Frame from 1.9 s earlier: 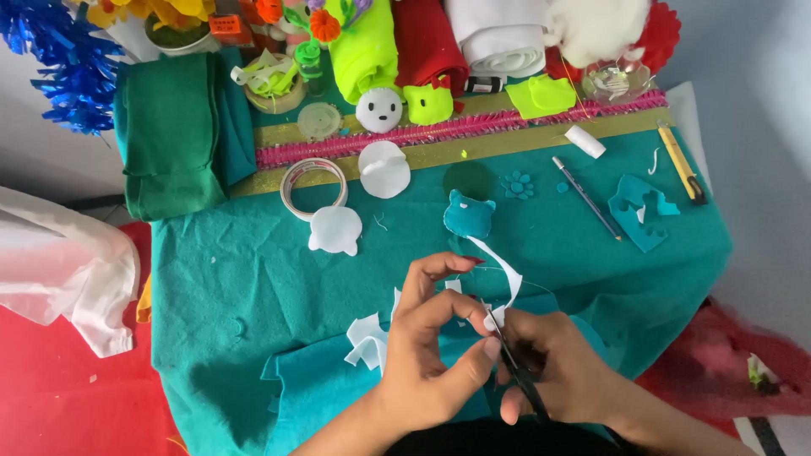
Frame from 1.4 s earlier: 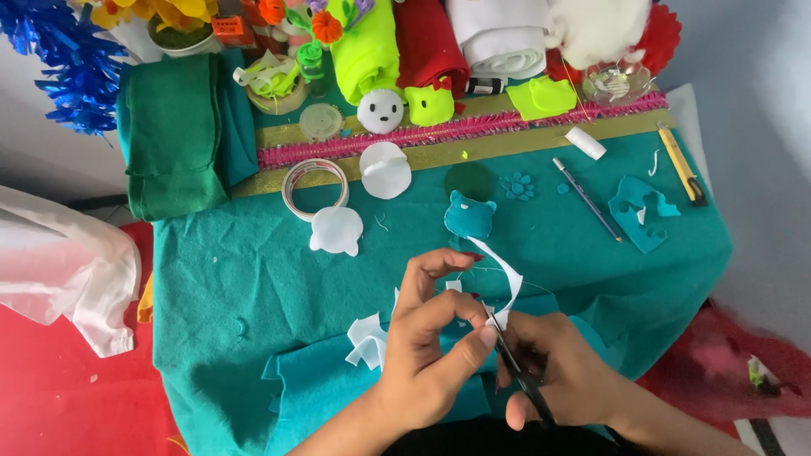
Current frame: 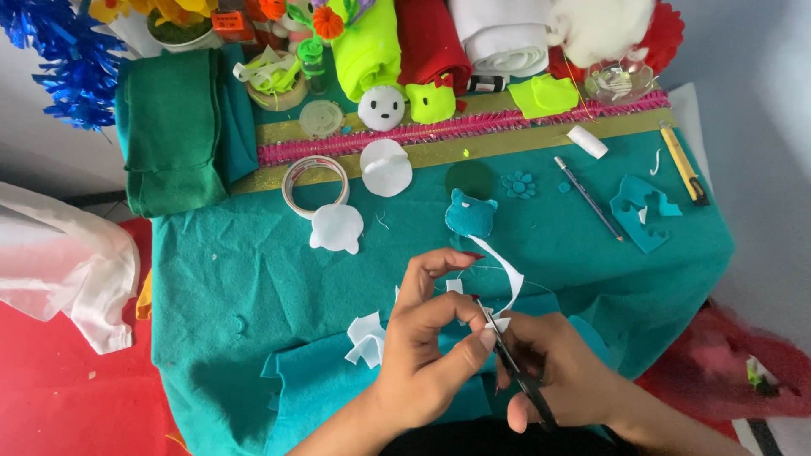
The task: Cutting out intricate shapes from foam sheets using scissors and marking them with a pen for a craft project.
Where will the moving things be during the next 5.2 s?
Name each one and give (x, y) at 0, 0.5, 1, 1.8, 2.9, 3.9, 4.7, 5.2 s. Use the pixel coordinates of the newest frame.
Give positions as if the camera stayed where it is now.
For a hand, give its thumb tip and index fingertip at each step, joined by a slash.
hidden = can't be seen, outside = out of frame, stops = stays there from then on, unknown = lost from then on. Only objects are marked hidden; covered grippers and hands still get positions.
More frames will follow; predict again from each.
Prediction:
white felt scrap with long strip: (499, 322) (499, 318) (499, 319) (496, 321) (495, 323) (495, 314) (487, 313) (486, 311)
right hand: (515, 408)/(499, 377) (512, 409)/(495, 365) (508, 408)/(503, 374) (503, 406)/(498, 369) (503, 407)/(501, 373) (502, 404)/(520, 368) (506, 401)/(507, 375) (501, 400)/(508, 372)

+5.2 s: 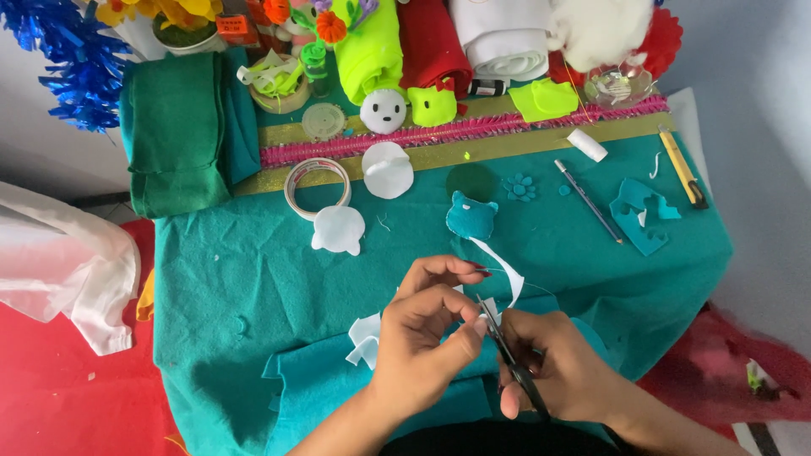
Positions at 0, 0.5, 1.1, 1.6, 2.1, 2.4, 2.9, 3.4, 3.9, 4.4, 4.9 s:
black-handled scissors: (509, 357) (509, 357) (508, 358) (517, 356) (515, 355) (514, 355) (537, 344) (524, 293) (525, 304) (464, 303) (459, 301)
white felt scrap with long strip: (489, 310) (488, 309) (492, 313) (492, 320) (491, 320) (489, 318) (459, 305) stops
tiny white felt oval: hidden hidden hidden hidden hidden hidden (450, 291) (415, 259) (453, 290) (450, 278) (477, 275)
left hand: (484, 319)/(479, 329) (486, 320)/(484, 329) (481, 324)/(479, 328) (480, 332)/(476, 338) (481, 335)/(478, 340) (481, 331)/(476, 337) (452, 297)/(443, 307) (415, 265)/(418, 269) (452, 297)/(457, 301) (445, 285)/(447, 287) (469, 287)/(466, 286)
right hand: (503, 400)/(510, 373) (501, 397)/(503, 371) (496, 400)/(506, 367) (506, 399)/(511, 367) (501, 402)/(517, 368) (496, 402)/(522, 368) (521, 393)/(550, 356) (535, 319)/(541, 280) (551, 331)/(533, 276) (487, 332)/(480, 307) (480, 277)/(478, 274)

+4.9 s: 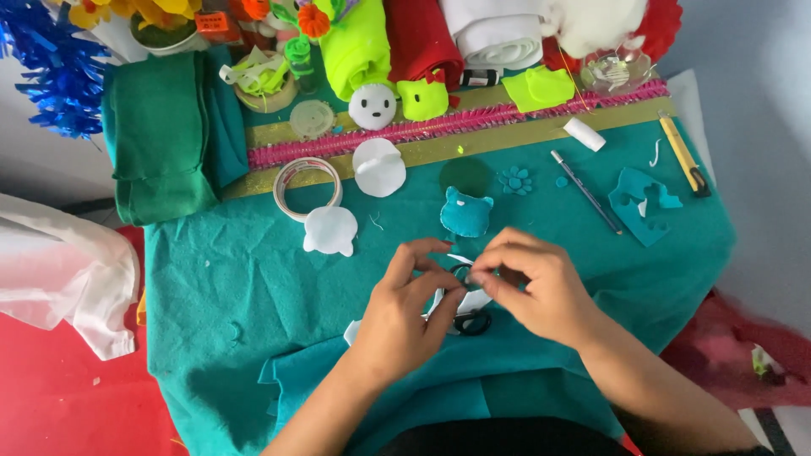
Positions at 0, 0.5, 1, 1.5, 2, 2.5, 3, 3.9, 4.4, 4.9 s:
tiny white felt oval: (469, 277) (475, 215) (475, 209) (471, 221) stops
left hand: (461, 289)/(457, 289) (455, 241)/(460, 190) (460, 242)/(451, 208) (465, 240)/(451, 212) (472, 241)/(456, 209) (472, 243)/(454, 207) (474, 240)/(460, 204) (445, 214)/(438, 238) (451, 227)/(445, 218) (455, 231)/(448, 212)
right hand: (473, 278)/(471, 275) (482, 210)/(482, 204) (481, 205)/(483, 202) (477, 219)/(486, 216) (480, 225)/(476, 215) (475, 225)/(473, 217) (496, 216)/(498, 206) (499, 218)/(505, 219) (476, 220)/(473, 218) (475, 221)/(476, 220)

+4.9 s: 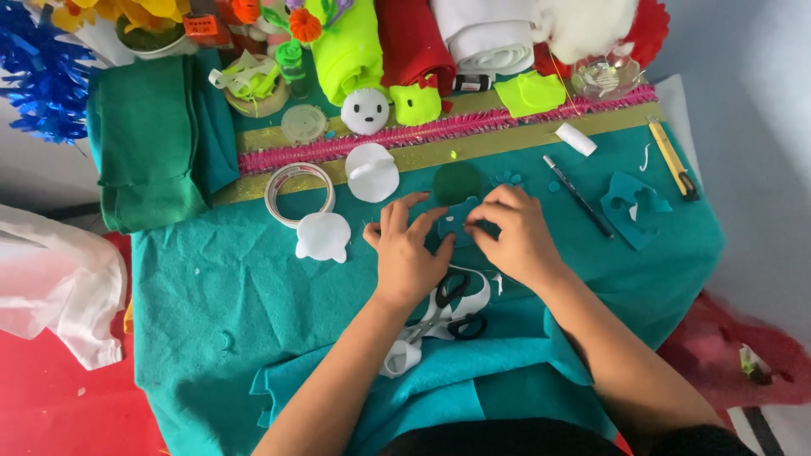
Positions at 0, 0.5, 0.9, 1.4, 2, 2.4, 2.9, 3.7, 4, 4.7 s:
right hand: (469, 225)/(471, 224) (473, 209)/(477, 210) (484, 207)/(488, 208) (479, 207)/(477, 204) (454, 219)/(464, 218) (468, 195)/(479, 206) (505, 198)/(500, 198) (482, 213)/(480, 211) (464, 227)/(464, 219) (460, 224)/(459, 218)

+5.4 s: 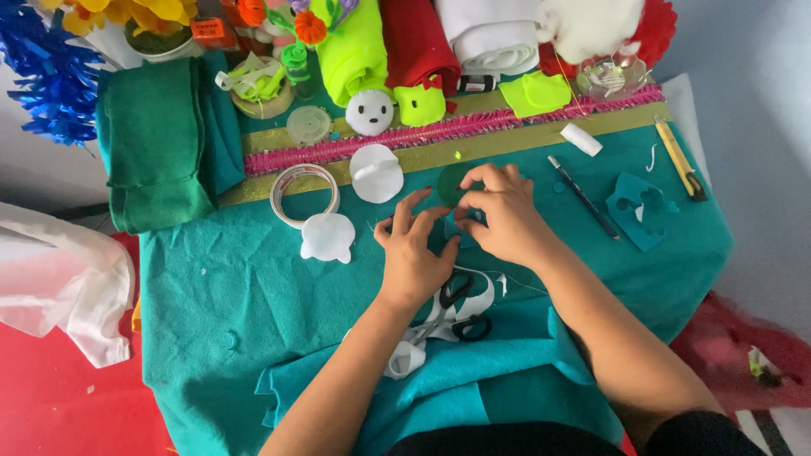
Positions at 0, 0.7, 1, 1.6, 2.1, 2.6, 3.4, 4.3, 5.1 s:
black-handled scissors: (447, 312) (447, 312) (447, 312) (447, 312) (447, 312) (447, 312) (454, 311) (535, 295) (512, 309)
white felt scrap with long strip: (435, 329) (435, 329) (435, 329) (435, 329) (435, 329) (435, 329) (441, 326) (471, 318) (476, 306)
tiny white felt oval: hidden (458, 220) (459, 220) (460, 221) (542, 235) stops
left hand: (453, 238)/(444, 214) (456, 236)/(453, 219) (457, 236)/(454, 220) (454, 223)/(454, 220) (450, 224)/(452, 217) (445, 227)/(445, 213) (434, 314)/(420, 304) (456, 307)/(440, 315) (476, 303)/(460, 270)
right hand: (462, 224)/(470, 221) (508, 190)/(498, 194) (505, 204)/(498, 202) (487, 213)/(485, 210) (485, 212)/(482, 206) (486, 224)/(488, 220) (461, 324)/(467, 294) (550, 316)/(551, 287) (482, 220)/(478, 211)

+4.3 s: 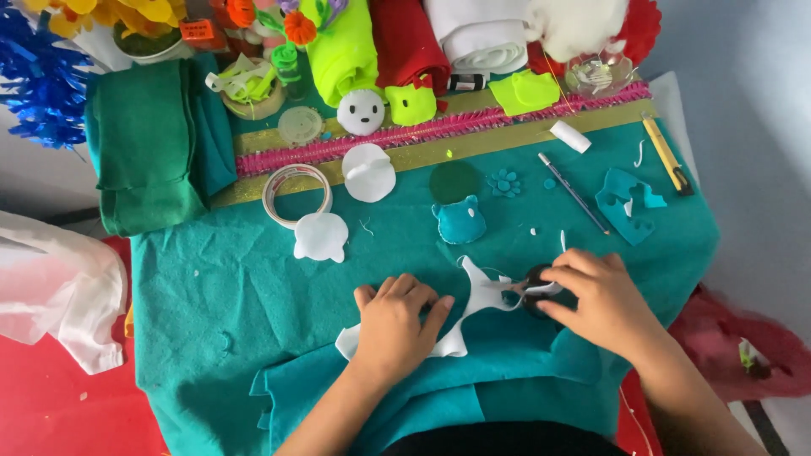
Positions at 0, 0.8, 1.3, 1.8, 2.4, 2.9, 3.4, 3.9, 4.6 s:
black-handled scissors: (527, 289) (504, 302) (504, 302) (504, 302) (504, 302) (504, 302) (504, 302) (505, 304) (559, 305)
white felt scrap with long strip: (464, 312) (469, 299) (469, 299) (469, 299) (469, 299) (469, 299) (469, 299) (473, 298) (477, 296)
blue pencil with white cap: (574, 194) (574, 194) (574, 194) (574, 194) (605, 170) (528, 233) (570, 213) (585, 190) (585, 190)
left hand: (449, 301)/(434, 310) (469, 297)/(453, 265) (467, 284)/(455, 275) (465, 283)/(458, 284) (460, 289)/(465, 266) (443, 290)/(459, 261) (451, 276)/(438, 270) (466, 270)/(455, 268) (456, 275)/(454, 269)
right hand: (542, 309)/(543, 281) (474, 215)/(470, 207) (479, 268)/(474, 265) (482, 255)/(481, 252) (589, 191)/(596, 189) (499, 249)/(507, 244) (563, 221)/(552, 222) (524, 322)/(539, 300) (568, 318)/(555, 286)

